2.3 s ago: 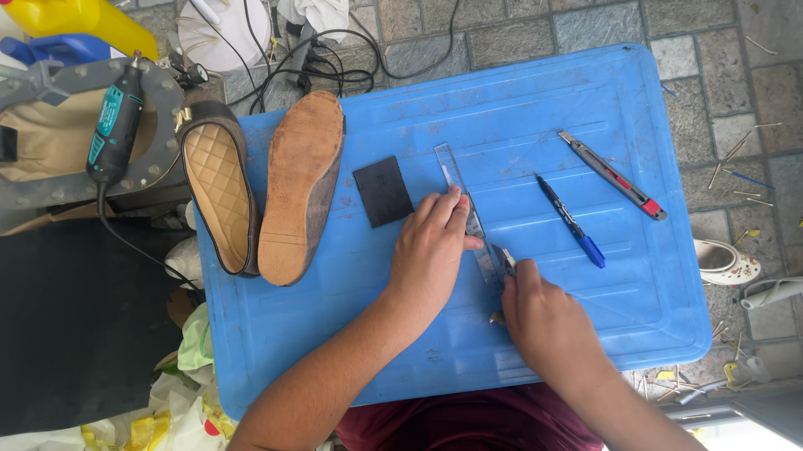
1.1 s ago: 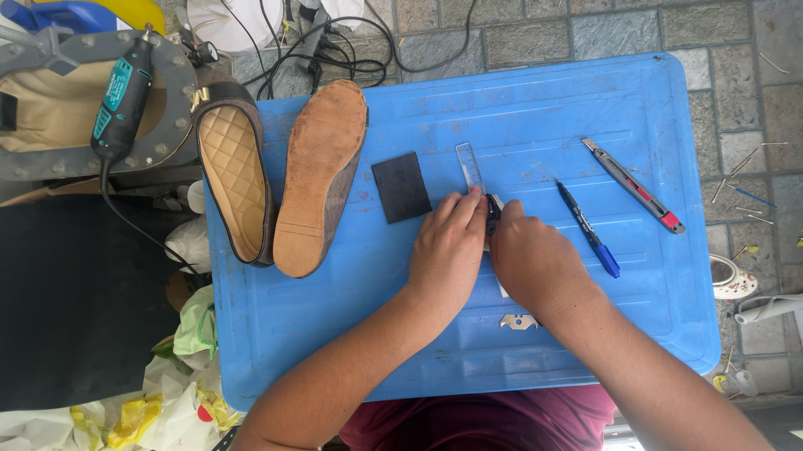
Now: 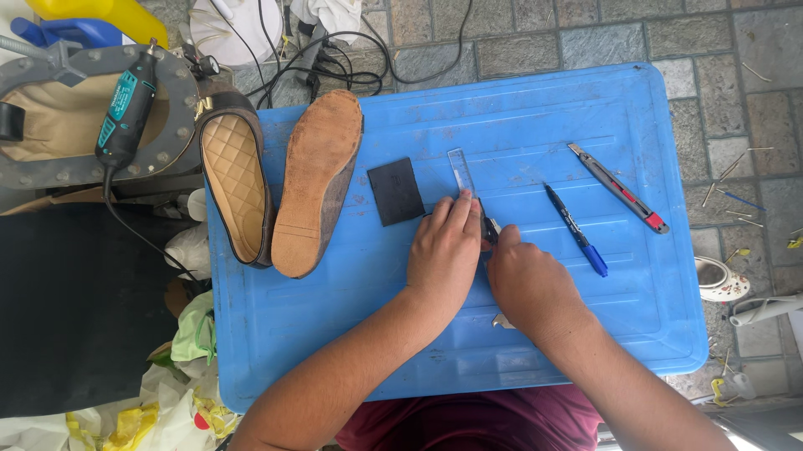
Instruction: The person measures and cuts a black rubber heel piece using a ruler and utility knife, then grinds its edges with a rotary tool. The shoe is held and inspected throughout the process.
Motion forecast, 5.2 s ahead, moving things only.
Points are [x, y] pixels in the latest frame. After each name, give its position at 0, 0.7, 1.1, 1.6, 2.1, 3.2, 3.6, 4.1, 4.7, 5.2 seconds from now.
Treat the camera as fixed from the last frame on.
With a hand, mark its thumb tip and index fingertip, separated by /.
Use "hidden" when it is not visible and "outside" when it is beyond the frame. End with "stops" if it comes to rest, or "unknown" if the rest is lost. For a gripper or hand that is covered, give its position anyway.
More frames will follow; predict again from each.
folding utility knife: [492, 232] [496, 243] [500, 252] [511, 261] [545, 220] [524, 185] [550, 214] stops
clear plastic ruler: [478, 222] [479, 223] [480, 223] [482, 221] [473, 228] [391, 195] [359, 228] stops
black rubber heel piece: hidden hidden hidden hidden [455, 237] [439, 228] [447, 224] [460, 219] [473, 236] [479, 237]
left hand: [476, 237]/[471, 201] [485, 238]/[471, 204] [484, 239]/[472, 202] [489, 243]/[476, 199] [484, 259]/[469, 210] [407, 229]/[404, 196] [467, 236]/[437, 214] [455, 235]/[450, 188] [493, 281]/[473, 214] [483, 275]/[467, 253]
right hand: [497, 256]/[514, 256] [501, 267]/[516, 272] [504, 276]/[519, 281] [511, 284]/[528, 289] [539, 241]/[557, 206] [499, 240]/[499, 224] [475, 259]/[481, 237] [485, 229]/[491, 198] [474, 284]/[474, 201] [475, 275]/[478, 203]

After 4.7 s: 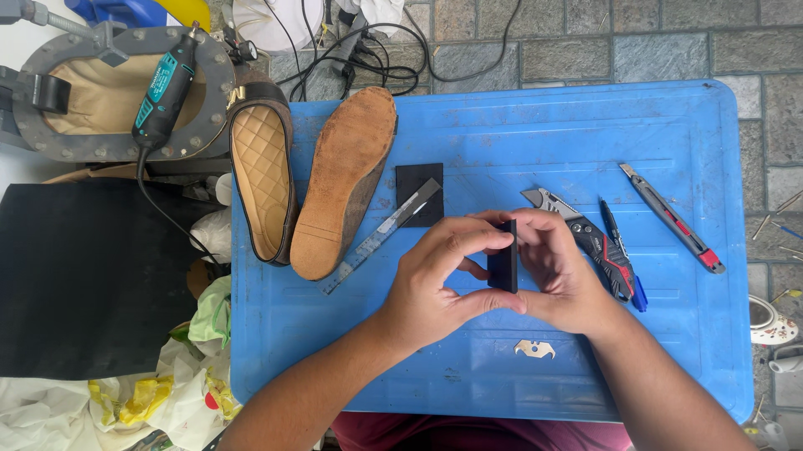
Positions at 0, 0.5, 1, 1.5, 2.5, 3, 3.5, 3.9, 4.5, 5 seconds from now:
clear plastic ruler: [381, 236] [381, 236] [448, 284] [425, 338] stops
black rubber heel piece: [503, 257] [509, 258] [533, 229] [524, 241] [513, 258] [516, 261] [501, 235] [492, 242] [504, 263] [504, 263]
black rubber heel piece: [419, 194] [419, 194] [419, 194] [442, 220] [498, 258] [500, 261] [482, 223] [425, 264] [431, 281] [431, 281]
teal and black rotary tool: [166, 91] [166, 91] [166, 91] [166, 91] [166, 91] [166, 91] [166, 91] [166, 91] [180, 97] [309, 253]
left hand: [521, 308]/[508, 236] [512, 301]/[496, 277] [443, 280]/[434, 266] [462, 220]/[457, 180] [514, 298]/[514, 217] [515, 299]/[513, 219] [482, 263]/[479, 200] [393, 255]/[379, 230] [195, 131]/[156, 118] [285, 300]/[236, 277]
right hand: [499, 306]/[508, 218] [501, 298]/[513, 221] [507, 266]/[540, 193] [500, 278]/[533, 208] [500, 282]/[515, 222] [498, 281]/[511, 223] [497, 281]/[522, 200] [493, 262]/[521, 204] [515, 244]/[541, 198] [330, 306]/[329, 234]

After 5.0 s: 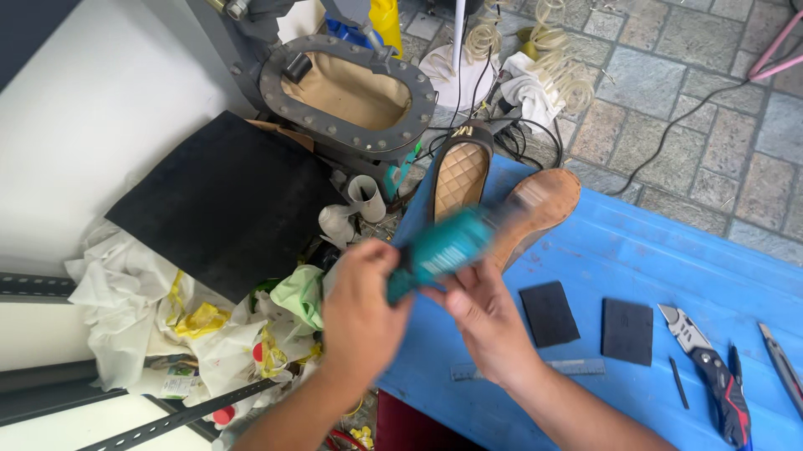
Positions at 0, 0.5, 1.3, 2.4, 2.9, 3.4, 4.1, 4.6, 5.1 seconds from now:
black rubber heel piece: [627, 331] [627, 331] [627, 331] [615, 283] [594, 279] [576, 291] [589, 259] [583, 252] [576, 253]
teal and black rotary tool: [445, 251] [633, 326] outside [742, 338] [720, 349] [760, 382] [696, 367] [662, 345] [656, 336]
left hand: [407, 286]/[390, 252] [563, 385]/[570, 331] outside [625, 320]/[593, 253] [586, 310]/[612, 253] [555, 294]/[616, 274] [583, 272]/[600, 246] [582, 262]/[592, 240] [579, 263]/[588, 243]
right hand: [456, 296]/[457, 242] [654, 312]/[625, 294] outside/[785, 324] [765, 328]/[726, 296] [720, 345]/[690, 305] [732, 393]/[718, 349] [670, 378]/[688, 332] [627, 352]/[662, 292] [623, 342]/[657, 286]

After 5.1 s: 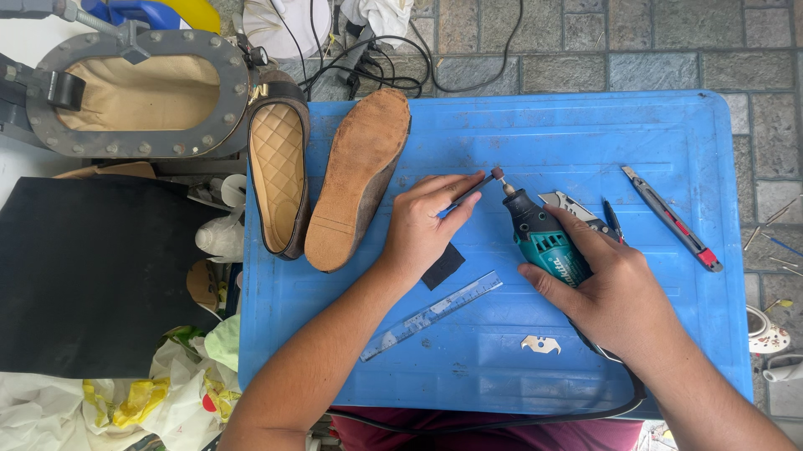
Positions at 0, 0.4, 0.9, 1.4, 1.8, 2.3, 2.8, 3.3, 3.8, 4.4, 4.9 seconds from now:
teal and black rotary tool: [553, 261] [536, 271] [534, 270] [535, 268] [526, 272] [529, 270] [520, 279] [532, 269] [526, 274] [558, 259] [581, 254]
left hand: [477, 199]/[481, 175] [474, 201]/[480, 177] [475, 200]/[481, 175] [478, 196]/[483, 175] [477, 200]/[481, 176] [476, 199]/[481, 175] [475, 201]/[479, 178] [477, 198]/[482, 180] [477, 202]/[480, 176] [475, 197]/[479, 172] [465, 197]/[465, 186]
right hand: [524, 274]/[551, 206] [512, 290]/[537, 221] [513, 291]/[534, 223] [505, 289]/[530, 221] [503, 295]/[527, 229] [503, 296]/[526, 230] [501, 297]/[520, 229] [504, 290]/[530, 221] [498, 294]/[521, 226] [530, 273]/[563, 209] [558, 262]/[566, 207]

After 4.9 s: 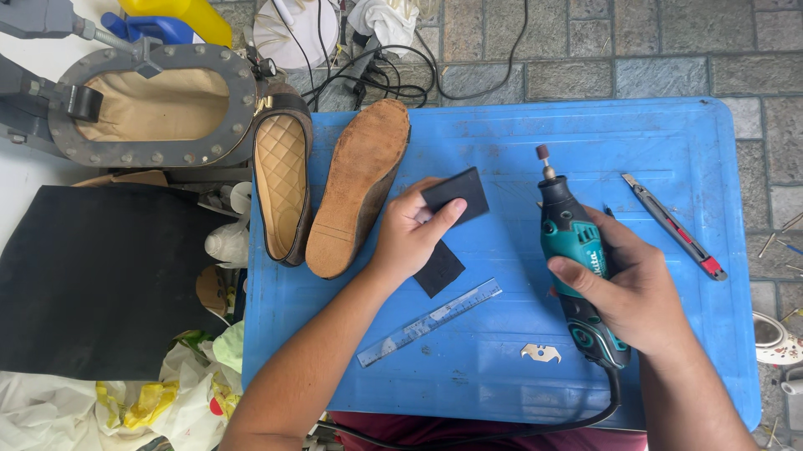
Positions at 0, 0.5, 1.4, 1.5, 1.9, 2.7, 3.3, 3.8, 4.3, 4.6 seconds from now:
black rubber heel piece: [455, 197] [469, 206] stops
teal and black rotary tool: [577, 261] [556, 271] [552, 272] [551, 272] [543, 277] [555, 269] [557, 269] [541, 277] [541, 274] [534, 278]
left hand: [462, 204]/[463, 192] [478, 212]/[484, 187] [474, 214]/[478, 193] stops
right hand: [553, 268]/[563, 213] [527, 288]/[552, 224] [526, 288]/[552, 226] [522, 289]/[548, 226] [520, 293]/[541, 229] [528, 287]/[553, 223] [528, 286]/[556, 224] [515, 294]/[536, 229] [511, 295]/[538, 229] [506, 298]/[532, 234]

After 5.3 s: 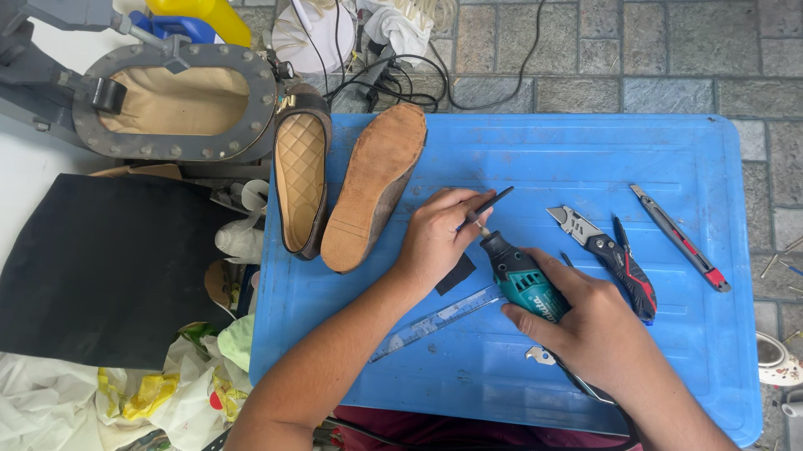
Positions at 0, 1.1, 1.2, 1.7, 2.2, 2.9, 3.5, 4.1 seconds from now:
black rubber heel piece: [486, 207] [532, 261] [535, 264] [517, 260] [516, 275] [478, 213] [485, 203] [484, 203]
teal and black rotary tool: [532, 293] [611, 276] [608, 274] [595, 280] [590, 278] [604, 276] [588, 251] [570, 251]
left hand: [488, 216]/[493, 196] [523, 283]/[547, 232] [544, 310]/[545, 232] [530, 271]/[539, 227] [520, 252]/[534, 236] [492, 215]/[494, 188] [502, 205]/[501, 179] [499, 204]/[500, 182]
right hand: [508, 311]/[530, 251] [629, 280]/[587, 225] [629, 281]/[587, 228] [607, 288]/[573, 233] [594, 284]/[567, 232] [601, 269]/[582, 218] [551, 269]/[575, 198] [543, 271]/[561, 206]

